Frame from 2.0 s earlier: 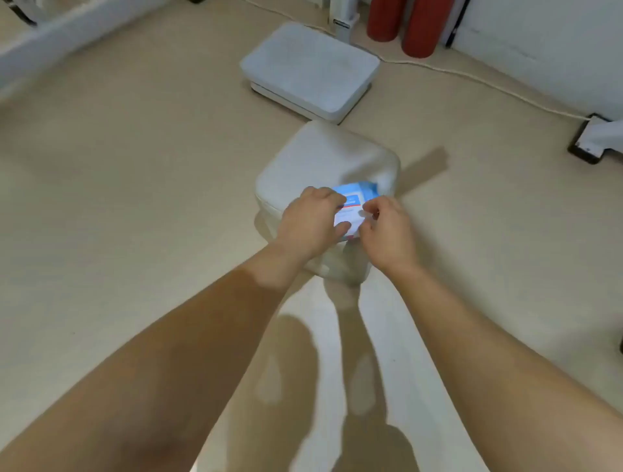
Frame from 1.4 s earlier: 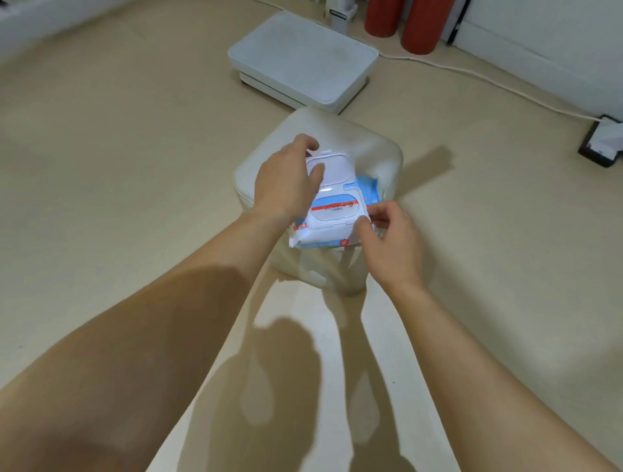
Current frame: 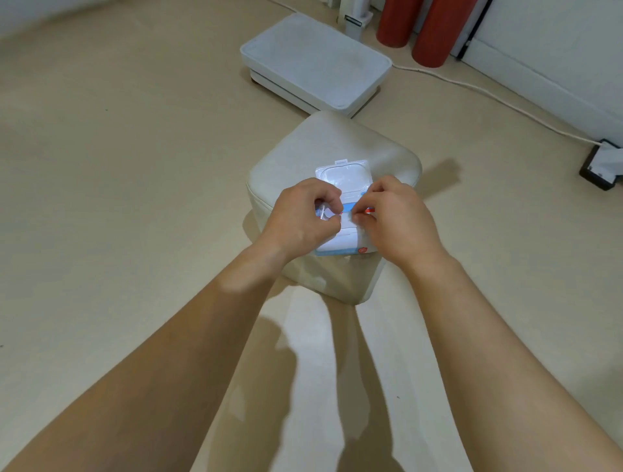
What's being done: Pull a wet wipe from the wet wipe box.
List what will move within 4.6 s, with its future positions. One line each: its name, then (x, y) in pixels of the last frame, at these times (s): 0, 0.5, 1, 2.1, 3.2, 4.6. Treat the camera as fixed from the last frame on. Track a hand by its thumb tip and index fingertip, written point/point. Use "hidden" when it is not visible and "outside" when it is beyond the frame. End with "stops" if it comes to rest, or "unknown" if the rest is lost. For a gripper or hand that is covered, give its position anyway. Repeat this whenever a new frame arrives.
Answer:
blue and white wet wipe pack: (343, 222) (348, 221) (362, 223) (355, 225) stops
left hand: (330, 220)/(339, 213) (345, 210)/(350, 214) (332, 216)/(334, 219) (356, 206)/(351, 211) (349, 202)/(340, 200) (370, 208)/(363, 203)
right hand: (357, 213)/(352, 211) (371, 205)/(364, 208) (383, 200)/(375, 203) (385, 218)/(371, 210) (366, 218)/(365, 212) (366, 218)/(358, 206)

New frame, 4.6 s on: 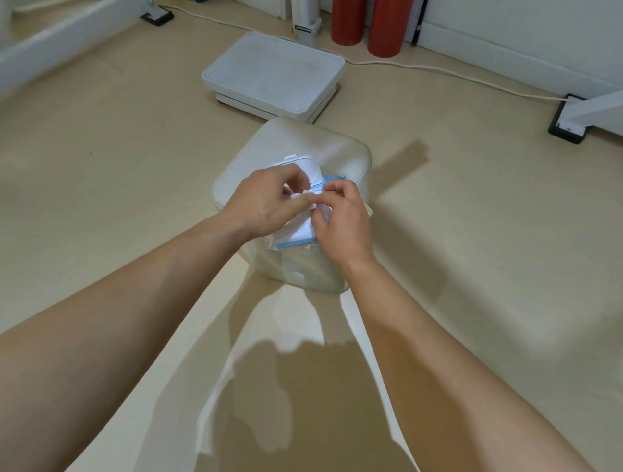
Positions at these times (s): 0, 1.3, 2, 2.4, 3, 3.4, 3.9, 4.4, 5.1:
blue and white wet wipe pack: (304, 216) (299, 219) (295, 220) (291, 217) (293, 214) stops
white wet wipe: hidden (297, 199) (293, 198) (290, 186) (287, 195) (295, 182) (287, 188) (293, 181) (276, 113)
left hand: (312, 198)/(306, 195) (292, 186)/(290, 198) (286, 182)/(290, 188) (284, 175)/(292, 181) (288, 176)/(287, 179) (300, 149)/(298, 157) (296, 164)/(291, 166) (289, 155)/(283, 166) (247, 78)/(252, 91)
right hand: (317, 208)/(308, 199) (307, 193)/(310, 195) (308, 200)/(309, 209) (307, 198)/(312, 203) (309, 212)/(305, 204) (314, 216)/(307, 204) (309, 220)/(302, 192) (308, 223)/(305, 210) (309, 229)/(307, 219)

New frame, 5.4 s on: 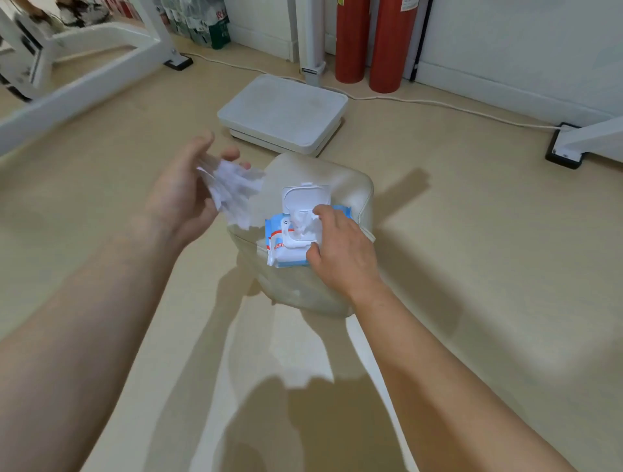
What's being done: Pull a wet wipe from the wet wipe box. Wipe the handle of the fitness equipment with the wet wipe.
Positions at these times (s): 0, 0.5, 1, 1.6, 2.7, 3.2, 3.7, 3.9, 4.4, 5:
white wet wipe: (232, 189) (276, 254) (286, 264) (271, 234) (242, 243) hidden hidden hidden hidden hidden
left hand: (219, 140)/(230, 153) (280, 233)/(266, 236) (303, 233)/(290, 237) (273, 208)/(266, 212) (265, 228)/(261, 247) unknown
right hand: (319, 244)/(316, 213) (313, 241)/(311, 220) (325, 237)/(313, 224) (327, 265)/(328, 241) (308, 251)/(308, 212) unknown

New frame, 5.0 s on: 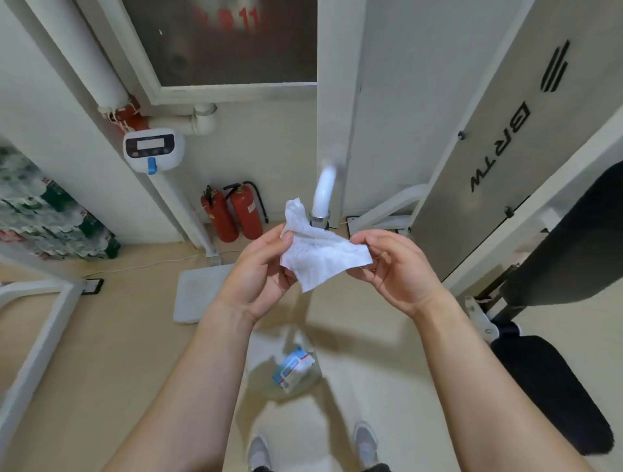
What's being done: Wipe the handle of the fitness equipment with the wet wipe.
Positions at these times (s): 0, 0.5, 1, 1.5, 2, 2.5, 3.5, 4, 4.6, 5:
white wet wipe: (319, 252) (262, 239) (313, 237) (328, 251) (303, 242) (318, 239) (308, 222) (311, 230) (304, 239) (315, 257)
left hand: (295, 236)/(309, 228) (239, 223)/(238, 219) (281, 227)/(284, 221) (304, 231)/(305, 233) (265, 231)/(273, 226) (308, 217)/(306, 217) (326, 188)/(323, 205) (337, 194)/(332, 204) (336, 187)/(333, 203) (341, 186)/(341, 194)
right hand: (364, 244)/(352, 245) (312, 256)/(308, 253) (364, 246)/(365, 239) (389, 232)/(384, 232) (371, 212)/(369, 213) (366, 216)/(364, 215) (300, 226)/(305, 233) (305, 226)/(313, 235) (302, 224)/(312, 231) (315, 249)/(321, 262)

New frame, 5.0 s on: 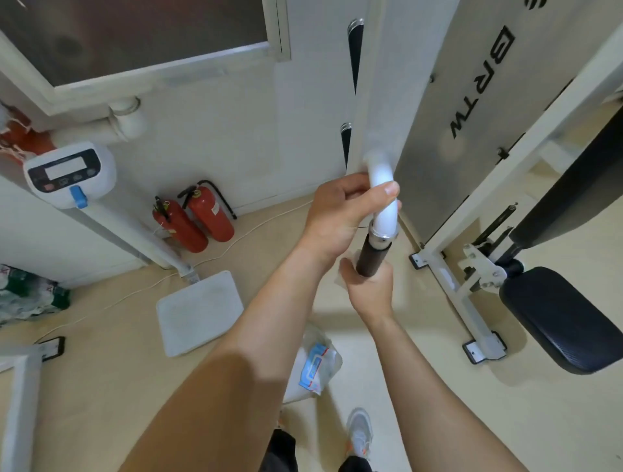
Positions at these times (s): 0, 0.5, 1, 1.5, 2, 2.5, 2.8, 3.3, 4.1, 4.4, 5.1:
white wet wipe: (348, 272) (384, 251) (336, 284) (364, 266) (357, 264) (372, 263) (344, 271) (358, 263) (345, 302) (307, 298) (228, 164)
left hand: (392, 189)/(392, 200) (397, 194)/(395, 206) (379, 188)/(373, 206) (407, 186)/(397, 202) (404, 186)/(397, 201) (409, 188)/(402, 203) (396, 191)/(383, 208) (401, 182)/(373, 210) (396, 192)/(389, 222) (297, 255)/(302, 252) (243, 120)/(237, 120)
right hand: (345, 263)/(356, 277) (359, 225)/(376, 244) (328, 282)/(350, 274) (354, 247)/(365, 258) (340, 261)/(356, 266) (363, 243)/(370, 255) (340, 270)/(349, 275) (351, 253)/(362, 268) (343, 287)/(348, 288) (305, 282)/(306, 293) (259, 187)/(285, 202)

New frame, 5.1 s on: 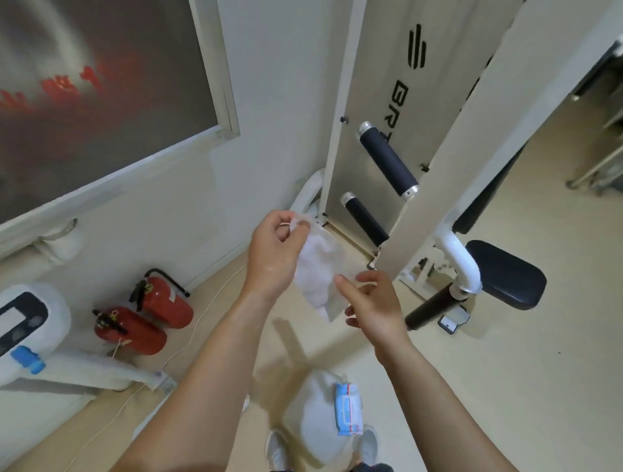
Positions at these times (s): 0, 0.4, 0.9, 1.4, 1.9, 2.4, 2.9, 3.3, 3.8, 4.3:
white wet wipe: (318, 270) (348, 195) (401, 161) (411, 186) (385, 165) (382, 148) (388, 158) (383, 156) (397, 153) (385, 143)
left hand: (303, 223)/(303, 225) (388, 153)/(372, 165) (409, 108)/(435, 114) (387, 184)/(389, 177) (358, 159)/(368, 152) (369, 157)/(343, 132) (408, 136)/(401, 154) (396, 120)/(384, 134) (431, 156)/(421, 167) (394, 127)/(389, 130)
right hand: (336, 277)/(355, 280) (345, 217)/(341, 217) (400, 226)/(402, 217) (436, 150)/(490, 135) (436, 155)/(492, 139) (442, 158)/(491, 144) (439, 148)/(501, 129) (437, 151)/(497, 131) (442, 154)/(494, 138) (438, 154)/(490, 137)

